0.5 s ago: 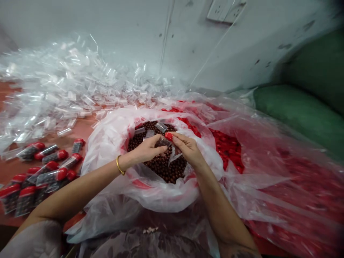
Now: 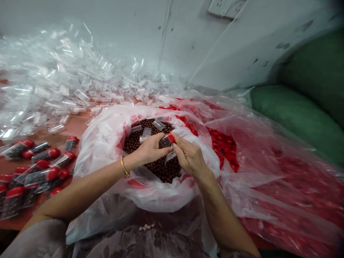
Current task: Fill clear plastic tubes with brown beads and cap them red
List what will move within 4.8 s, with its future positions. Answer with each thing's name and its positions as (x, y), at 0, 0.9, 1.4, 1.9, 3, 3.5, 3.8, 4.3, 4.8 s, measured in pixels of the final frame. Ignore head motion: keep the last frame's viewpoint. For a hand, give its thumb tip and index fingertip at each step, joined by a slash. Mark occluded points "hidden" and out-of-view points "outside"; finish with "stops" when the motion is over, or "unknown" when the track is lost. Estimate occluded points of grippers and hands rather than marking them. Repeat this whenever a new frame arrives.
clear plastic tube: (165, 142) (163, 158) hidden hidden hidden hidden hidden hidden hidden
red cap: (171, 138) (167, 157) hidden hidden hidden hidden hidden hidden hidden
clear plastic tube: (145, 139) (145, 139) (145, 139) (145, 139) (147, 131) (100, 86) (141, 148) (157, 138) (157, 138)
red cap: hidden hidden hidden hidden (156, 135) (163, 132) (161, 123) (188, 125) (179, 133)
left hand: (174, 148)/(169, 145) (165, 163)/(164, 159) unknown
right hand: (174, 144)/(168, 133) (168, 136)/(157, 122) (199, 129)/(197, 125) unknown

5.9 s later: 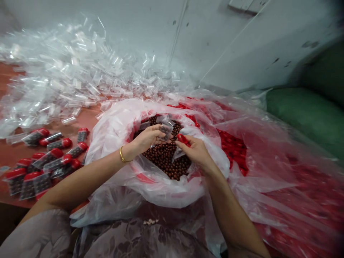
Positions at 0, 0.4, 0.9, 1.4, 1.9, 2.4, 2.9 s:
clear plastic tube: (166, 131) (169, 136) (170, 139) (165, 144) (162, 151) (158, 154) (164, 156)
red cap: (183, 140) (184, 130) (178, 133) (171, 140) (169, 149) (160, 154) (165, 156)
left hand: (166, 135)/(170, 131) (173, 143)/(173, 137) (178, 147)/(174, 140) (175, 149)/(167, 147) (172, 159)/(166, 156) (161, 161)/(160, 159) (162, 162)/(164, 159)
right hand: (175, 141)/(176, 145) (175, 132)/(175, 132) (181, 135)/(174, 132) (174, 148)/(170, 130) (176, 158)/(171, 141) (166, 162)/(155, 145) (168, 125)/(158, 120)

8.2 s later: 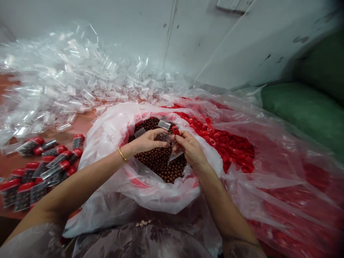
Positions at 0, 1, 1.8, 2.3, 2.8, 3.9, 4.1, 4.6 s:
red cap: (176, 132) (168, 141) hidden hidden hidden hidden hidden hidden
clear plastic tube: (140, 133) (140, 133) (140, 133) (144, 142) (147, 150) (154, 149) (152, 148) (166, 139)
left hand: (172, 146)/(171, 136) (168, 152)/(164, 150) unknown
right hand: (175, 135)/(175, 137) (180, 125)/(165, 127) (201, 135)/(199, 134) (183, 127)/(182, 137) (178, 130)/(178, 136) (178, 131)/(178, 133) (179, 131)/(178, 133) (178, 134)/(177, 131)

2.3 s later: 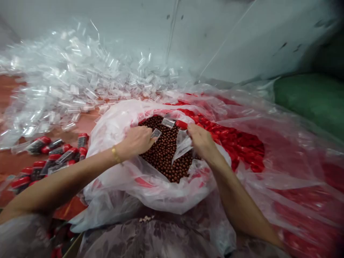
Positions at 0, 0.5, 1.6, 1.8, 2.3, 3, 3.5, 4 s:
clear plastic tube: (147, 140) (151, 149) (157, 148) (156, 147) (170, 138) (168, 135) (166, 135) (163, 142)
red cap: (182, 125) (184, 124) (185, 125) (185, 125) (185, 127) (178, 130) (173, 132) (170, 141)
left hand: (154, 137)/(146, 136) (156, 148)/(149, 153) (153, 149)/(152, 148) (155, 147)/(151, 150) (170, 144)/(172, 140) (172, 145)/(176, 136) (173, 142)/(172, 138) (172, 149)/(163, 146)
right hand: (188, 125)/(186, 135) (183, 128)/(182, 134) (183, 130)/(182, 132) (183, 129)/(183, 131) (182, 132)/(182, 129) (182, 135)/(177, 127) (179, 140)/(173, 129) (174, 149)/(167, 138)

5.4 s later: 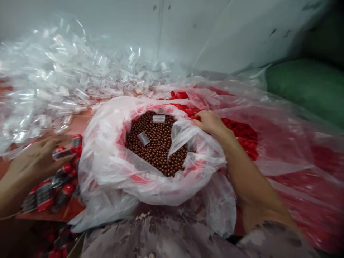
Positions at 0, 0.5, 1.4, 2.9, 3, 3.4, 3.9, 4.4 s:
clear plastic tube: (144, 138) (146, 137) (162, 128) (156, 135) (159, 137) (160, 150) (121, 143) hidden
red cap: (197, 118) (187, 116) (185, 128) (161, 132) (164, 133) (164, 149) (127, 139) hidden
left hand: (73, 146)/(74, 139) (151, 136)/(139, 137) (164, 135)/(166, 129) (163, 140)/(159, 137) (164, 144)/(161, 139) (159, 154)/(158, 150) (129, 142)/(125, 143) (93, 142)/(97, 135)
right hand: (193, 120)/(193, 121) (185, 113)/(186, 116) (192, 124)/(199, 129) (164, 137)/(157, 127) (170, 130)/(160, 128) (162, 124)/(148, 118) (191, 112)/(185, 113) (196, 116)/(198, 119)

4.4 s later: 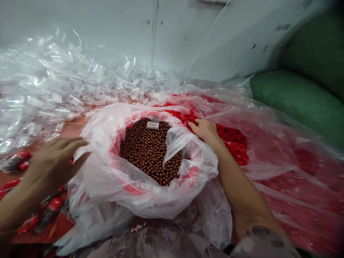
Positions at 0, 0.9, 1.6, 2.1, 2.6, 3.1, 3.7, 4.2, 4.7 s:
clear plastic tube: (153, 125) hidden (151, 136) (150, 135) (144, 131) (147, 132) (150, 137) (148, 140) (164, 144)
red cap: (192, 122) (167, 153) (166, 139) (165, 127) (155, 150) (162, 120) (155, 128) (154, 135) (171, 142)
left hand: (86, 151)/(90, 144) (146, 144)/(147, 145) (156, 143)/(157, 135) (157, 145)/(157, 136) (145, 134)/(149, 127) (154, 142)/(153, 134) (155, 142)/(157, 138) (155, 145)/(151, 144) (164, 150)/(162, 149)
right hand: (190, 123)/(192, 126) (164, 153)/(166, 153) (177, 129)/(174, 137) (164, 129)/(159, 128) (156, 150)/(158, 152) (157, 125)/(159, 128) (157, 130)/(149, 127) (154, 140)/(148, 129) (182, 113)/(159, 114)

